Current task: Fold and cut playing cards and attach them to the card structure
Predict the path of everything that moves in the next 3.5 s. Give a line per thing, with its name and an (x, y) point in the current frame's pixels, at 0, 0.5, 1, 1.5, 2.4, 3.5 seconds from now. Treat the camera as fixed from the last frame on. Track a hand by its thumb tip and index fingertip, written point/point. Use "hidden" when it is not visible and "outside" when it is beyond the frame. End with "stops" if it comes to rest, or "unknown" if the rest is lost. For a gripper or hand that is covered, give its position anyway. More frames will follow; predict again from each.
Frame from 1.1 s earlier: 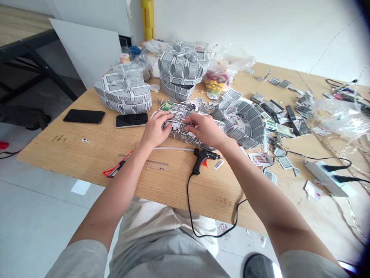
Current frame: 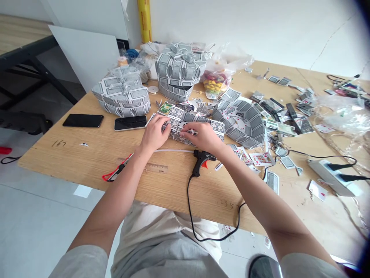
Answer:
folded playing card piece: (176, 126) (175, 122) (173, 121) (174, 120) (176, 118) (179, 126)
right hand: (182, 132)/(182, 133) (169, 107)/(171, 111) (167, 109)/(173, 111) (165, 111)/(170, 113) (182, 117)/(177, 118) (184, 137)/(179, 134)

